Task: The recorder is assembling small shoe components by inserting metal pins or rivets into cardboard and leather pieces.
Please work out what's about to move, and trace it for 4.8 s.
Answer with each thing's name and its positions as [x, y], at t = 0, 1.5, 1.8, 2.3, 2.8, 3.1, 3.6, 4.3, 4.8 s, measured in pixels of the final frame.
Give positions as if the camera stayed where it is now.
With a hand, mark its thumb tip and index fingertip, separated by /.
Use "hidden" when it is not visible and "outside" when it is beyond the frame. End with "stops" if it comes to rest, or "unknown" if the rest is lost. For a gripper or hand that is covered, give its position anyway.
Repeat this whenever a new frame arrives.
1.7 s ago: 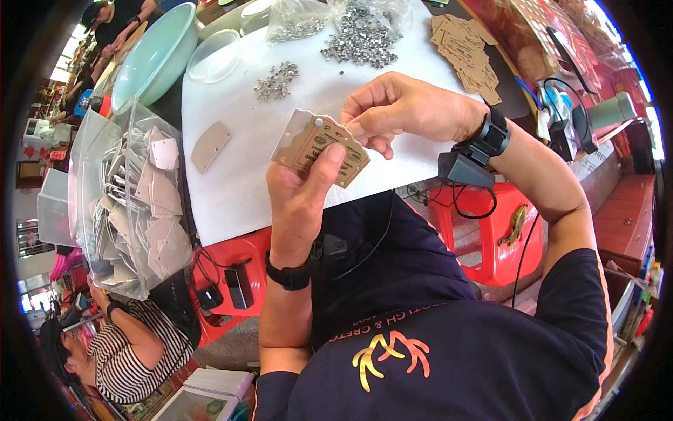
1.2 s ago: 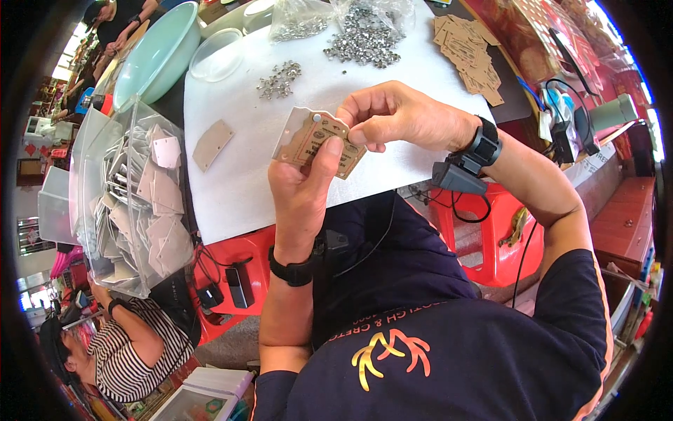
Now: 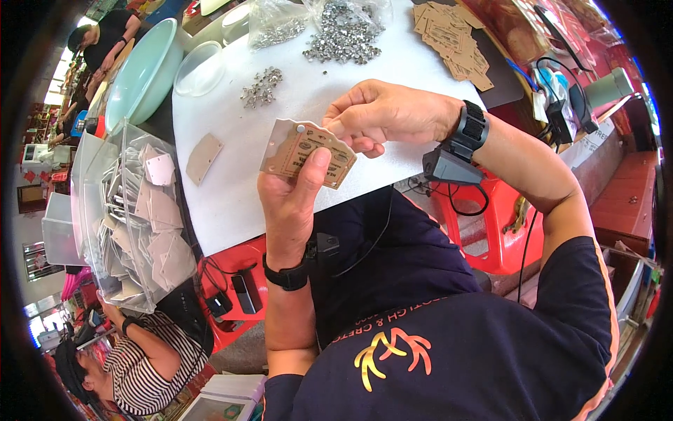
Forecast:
printed brown cardboard and leather shoe piece: [308, 154] [281, 156] [279, 159] [279, 160] [281, 160] [277, 159] [282, 153] stops
small metal rivet cap: [324, 73] [324, 73] [324, 73] hidden hidden hidden [295, 137] hidden hidden
left hand: [321, 154]/[317, 130] [288, 153]/[278, 134] [285, 156]/[277, 137] [286, 157]/[277, 137] [289, 156]/[280, 136] [289, 155]/[280, 134] [296, 148]/[289, 128] [298, 146]/[297, 130] [299, 146]/[296, 130]
right hand: [326, 126]/[331, 144] [314, 119]/[333, 130] [332, 61]/[334, 60] [336, 78]/[344, 74] [347, 104]/[355, 97] [326, 120]/[332, 114] [315, 140]/[319, 130] stops

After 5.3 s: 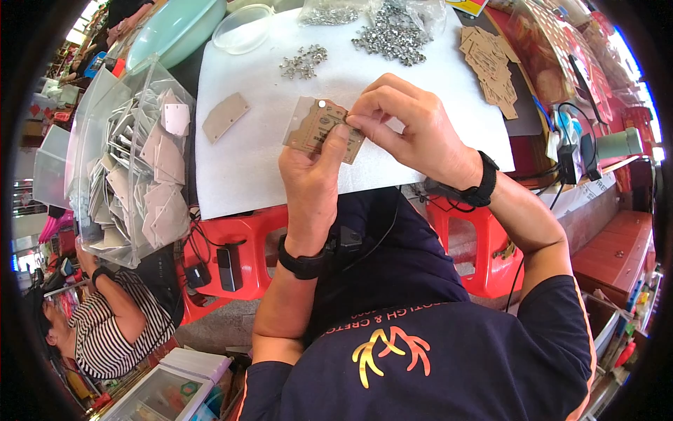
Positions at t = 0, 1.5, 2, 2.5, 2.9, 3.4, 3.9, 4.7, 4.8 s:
printed brown cardboard and leather shoe piece: [325, 128] [328, 127] [313, 123] [286, 134] stops
small metal rivet cap: hidden [352, 112] [332, 106] [293, 115] [294, 114] [291, 114] [298, 113] stops
left hand: [341, 128]/[336, 108] [339, 124]/[334, 103] [335, 135]/[334, 114] [308, 140]/[306, 128] [308, 141]/[307, 127] [306, 141]/[305, 127] [309, 139]/[304, 117] [309, 138]/[307, 121] [307, 138]/[307, 121]
right hand: [359, 126]/[364, 115] [368, 111]/[363, 128] [353, 119]/[354, 129] [331, 54]/[338, 59] [321, 71]/[328, 68] [366, 100]/[370, 93] [372, 103]/[379, 100] [364, 111]/[370, 107] [363, 109]/[370, 106]

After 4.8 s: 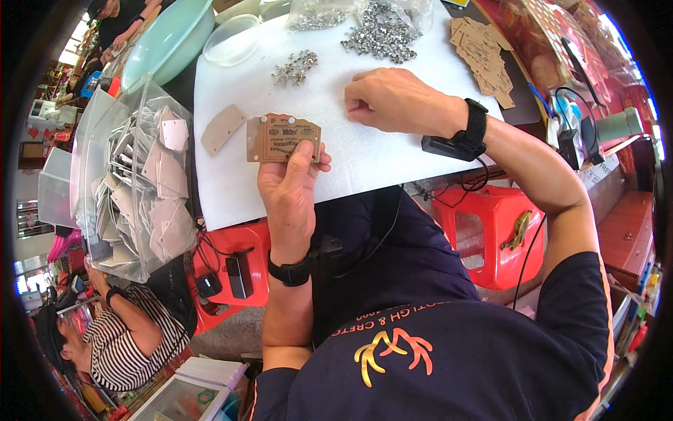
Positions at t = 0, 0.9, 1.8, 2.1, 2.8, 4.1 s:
printed brown cardboard and leather shoe piece: [284, 139] [284, 139] [286, 136] [288, 133] [299, 133] [296, 124]
small metal rivet cap: [291, 120] [293, 119] [293, 117] [299, 114] [310, 116] hidden
left hand: [303, 145]/[302, 128] [304, 142]/[301, 129] [305, 142]/[306, 127] [308, 140]/[310, 124] [319, 145]/[321, 125] [310, 128]/[317, 118]
right hand: [357, 111]/[364, 108] [354, 112]/[362, 108] [344, 118]/[346, 113] [334, 132]/[330, 138] [342, 132]/[336, 141] [335, 121]/[326, 125]

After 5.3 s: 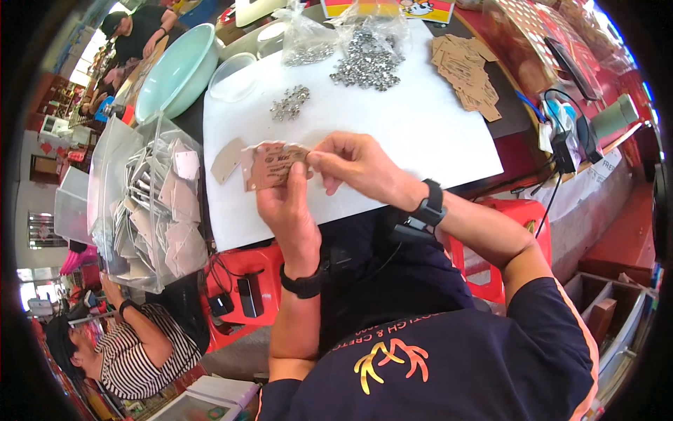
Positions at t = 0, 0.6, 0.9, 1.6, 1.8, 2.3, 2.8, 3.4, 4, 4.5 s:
printed brown cardboard and leather shoe piece: [277, 166] [267, 185] [281, 157] [294, 146] [298, 144] [294, 144] [294, 145] [295, 142] [294, 147] [296, 150]
left hand: [294, 164]/[274, 142] [282, 188]/[275, 169] [301, 161]/[289, 139] unknown
right hand: [313, 156]/[312, 165] [300, 188]/[301, 175] [348, 141]/[344, 134] [384, 90]/[386, 85] [384, 95]/[385, 90] [392, 88]/[388, 83] [380, 111]/[387, 108] [385, 121]/[387, 115] [337, 158]/[342, 151] [339, 159]/[343, 149]

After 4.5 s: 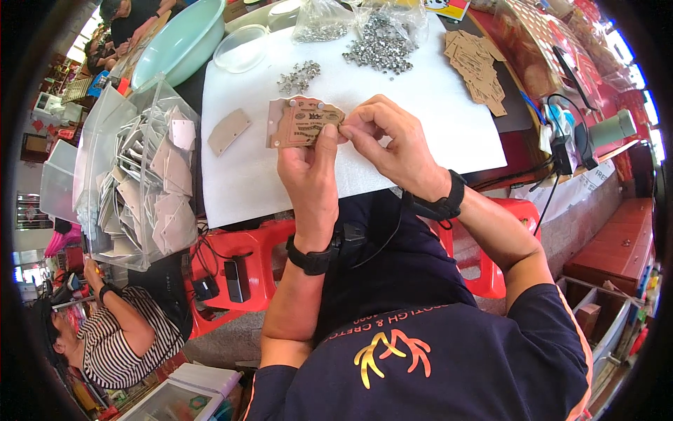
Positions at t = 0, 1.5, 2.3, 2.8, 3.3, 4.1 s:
printed brown cardboard and leather shoe piece: [305, 122] [307, 127] [313, 120] [438, 113] [514, 96] [510, 106]
left hand: [330, 128]/[313, 104] [331, 130]/[316, 106] [334, 127]/[328, 108] [327, 135]/[327, 125] [343, 136]/[348, 131] [336, 139]/[343, 136]
right hand: [349, 135]/[354, 125] [350, 130]/[350, 119] [354, 125]/[345, 134] [467, 115]/[460, 119] [533, 104]/[531, 109] [522, 122]/[527, 129]

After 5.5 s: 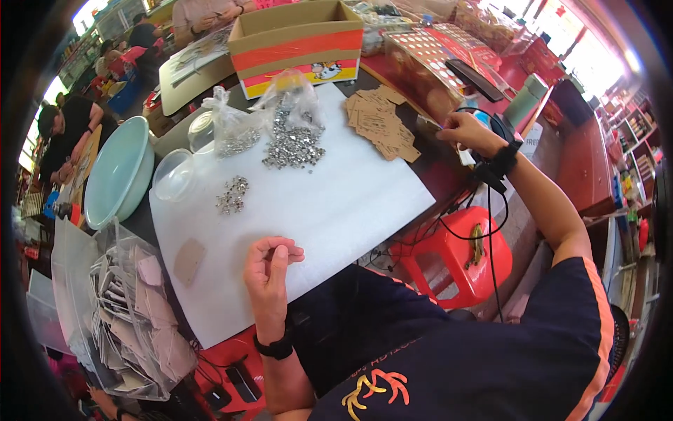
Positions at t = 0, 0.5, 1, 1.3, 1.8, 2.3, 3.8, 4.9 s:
printed brown cardboard and leather shoe piece: [428, 127] [329, 8] hidden hidden hidden hidden hidden hidden
left hand: [282, 248]/[286, 243] [266, 254]/[271, 248] [268, 251]/[272, 245] [278, 253]/[281, 247] [274, 256]/[279, 250] [200, 282]/[192, 273] [115, 338]/[104, 312] [121, 330]/[106, 307]
right hand: [438, 136]/[447, 135] outside [378, 117]/[378, 113] [390, 133]/[395, 125] [399, 136]/[400, 126] [343, 275]/[304, 257] [275, 286]/[257, 273] [273, 282]/[262, 275]

